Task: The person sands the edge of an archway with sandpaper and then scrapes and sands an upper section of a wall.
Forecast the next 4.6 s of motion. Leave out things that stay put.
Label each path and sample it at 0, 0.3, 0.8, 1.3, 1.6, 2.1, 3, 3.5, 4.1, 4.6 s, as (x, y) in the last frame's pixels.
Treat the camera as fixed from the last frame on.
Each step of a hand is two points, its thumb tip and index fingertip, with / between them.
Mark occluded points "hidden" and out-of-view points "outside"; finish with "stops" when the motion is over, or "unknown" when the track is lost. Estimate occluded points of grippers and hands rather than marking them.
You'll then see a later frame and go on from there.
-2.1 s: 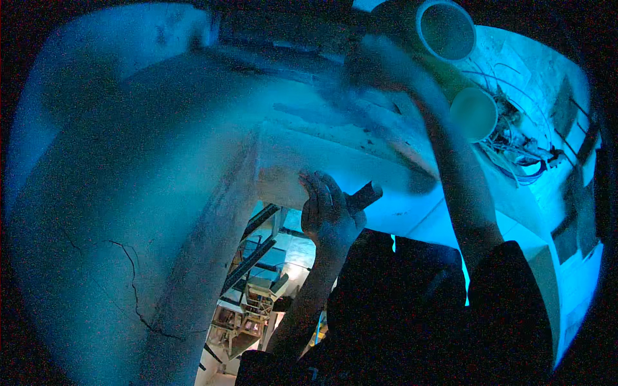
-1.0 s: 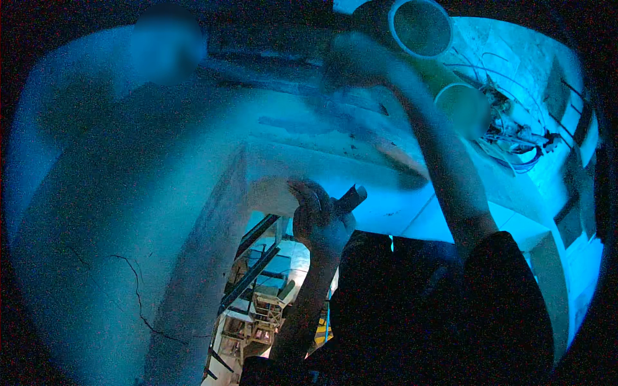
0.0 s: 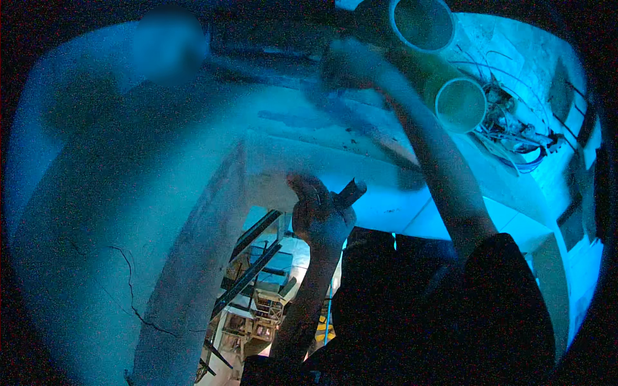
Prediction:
flat folded sandpaper sheet: (324, 71) (318, 60) (307, 77) (316, 83) (319, 82) (324, 63) (327, 60) (319, 67) (317, 63) (318, 71)
left hand: (332, 192)/(307, 175) (333, 193)/(309, 175) (331, 195)/(308, 176) (328, 194)/(305, 181) (331, 195)/(310, 179) (331, 194)/(314, 176) (315, 202)/(307, 184) (329, 194)/(311, 177) (322, 196)/(306, 178) (331, 198)/(311, 184)
right hand: (322, 83)/(330, 76) (319, 75)/(324, 68) (325, 82)/(329, 77) (317, 82)/(323, 74) (321, 78)/(326, 70) (330, 80)/(335, 75) (306, 67)/(312, 61) (317, 66)/(314, 59) (315, 69)/(318, 60) (319, 61)/(322, 60)

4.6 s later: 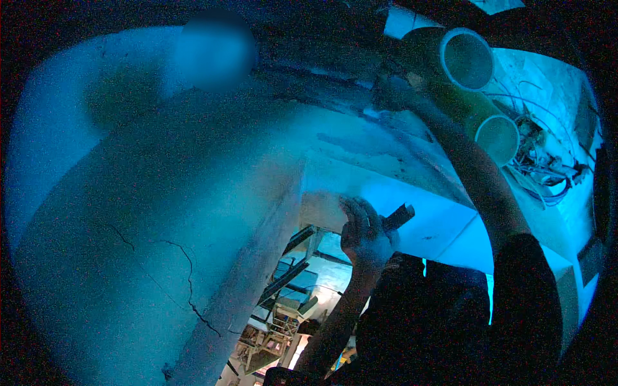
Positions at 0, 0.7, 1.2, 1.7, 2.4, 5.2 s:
rolled piece of sandpaper: (399, 217) (397, 217) (400, 214) (405, 214) (396, 181) (424, 245)
flat folded sandpaper sheet: (376, 96) (373, 83) (367, 103) (385, 92) hidden (481, 253)
left hand: (379, 220)/(362, 204) (381, 218)/(361, 201) (383, 217)/(365, 202) (384, 217)/(365, 200) (387, 189)/(363, 177) (420, 251)/(423, 233)
right hand: (377, 88)/(380, 86) (374, 94)/(378, 93) (363, 89)/(362, 81) (379, 106)/(385, 102) (488, 173)/(484, 160) (523, 254)/(526, 246)

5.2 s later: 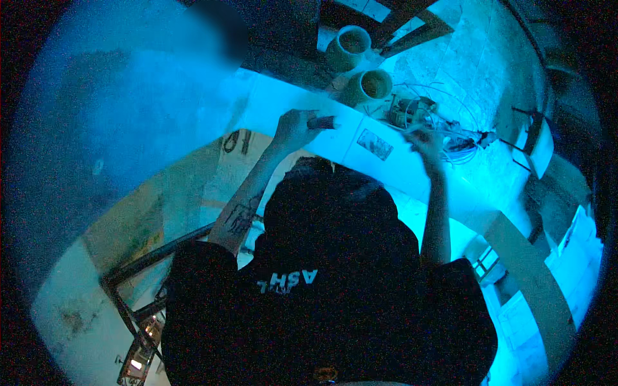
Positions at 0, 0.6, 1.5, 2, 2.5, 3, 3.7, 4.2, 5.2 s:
rolled piece of sandpaper: (323, 123) (294, 110) (290, 123) (298, 126) (295, 133) (299, 135) (301, 134) (295, 135) (300, 129)
flat folded sandpaper sheet: (375, 145) (372, 152) (306, 80) (305, 70) (297, 75) (293, 77) (290, 85) (282, 69) (288, 69)
left hand: (320, 126)/(321, 116) (293, 101)/(290, 94) (293, 123)/(279, 104) (290, 122)/(284, 107) (301, 131)/(287, 116) (302, 130)/(286, 119) (303, 130)/(289, 119) (300, 131)/(287, 117) (303, 126)/(286, 113)
right hand: (411, 139)/(412, 136) (381, 157)/(388, 148) (311, 83)/(304, 80) (306, 76)/(303, 74) (304, 74)/(303, 71) (297, 71)/(298, 72) (293, 83)/(293, 82) (289, 76)/(289, 72) (289, 72)/(286, 70)

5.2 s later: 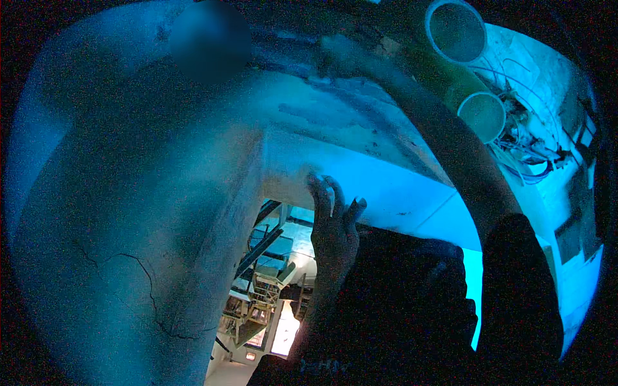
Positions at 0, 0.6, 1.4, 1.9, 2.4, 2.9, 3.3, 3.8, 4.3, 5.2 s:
rolled piece of sandpaper: (355, 210) (355, 211) (361, 209) (359, 210) (359, 210) (349, 213) (348, 213) (352, 212) (360, 198) (353, 207)
flat folded sandpaper sheet: (320, 62) (312, 72) (308, 81) (317, 64) (295, 78) (285, 70) (297, 58) (297, 71) (295, 83) (294, 71)
left hand: (360, 203)/(332, 176) (356, 206)/(330, 179) (356, 202)/(333, 178) (360, 202)/(333, 177) (362, 206)/(338, 179) (346, 210)/(327, 182) (347, 212)/(328, 186) (346, 215)/(350, 191) (347, 208)/(338, 177) (354, 207)/(331, 176)
right hand: (323, 68)/(317, 63) (318, 88)/(315, 78) (323, 77)/(319, 73) (321, 66)/(320, 63) (312, 73)/(315, 67) (284, 76)/(290, 71) (290, 74)/(294, 69) (297, 74)/(297, 69) (328, 108)/(326, 102) (315, 69)/(311, 60)

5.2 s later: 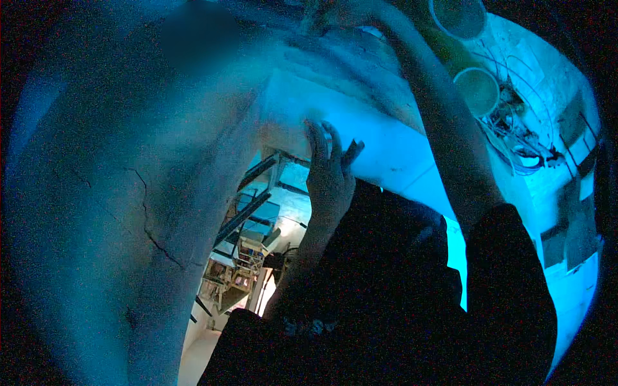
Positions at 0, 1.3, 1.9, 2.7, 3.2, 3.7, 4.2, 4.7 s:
flat folded sandpaper sheet: (311, 19) (313, 20) (318, 21) (321, 43) (321, 51) (314, 53) (322, 42) (327, 34)
right hand: (331, 20)/(328, 12) (321, 20)/(325, 14) (317, 27)/(316, 16) (316, 42)/(320, 35) (309, 14)/(324, 14) (320, 8)/(332, 10) (324, 13)/(331, 12) (320, 7)/(330, 11)

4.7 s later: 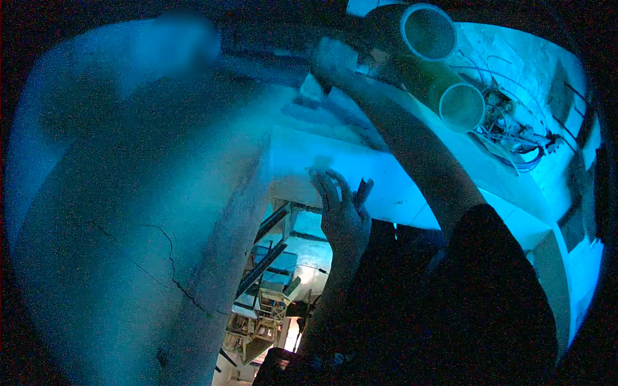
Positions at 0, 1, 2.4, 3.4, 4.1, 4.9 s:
flat folded sandpaper sheet: (312, 87) (304, 94) (311, 95) (321, 99) (322, 101) (335, 115)
right hand: (301, 61)/(311, 63) (300, 64)/(311, 66) (308, 63)/(316, 61) (317, 64)/(325, 67) (307, 64)/(317, 70) (326, 63)/(336, 65)

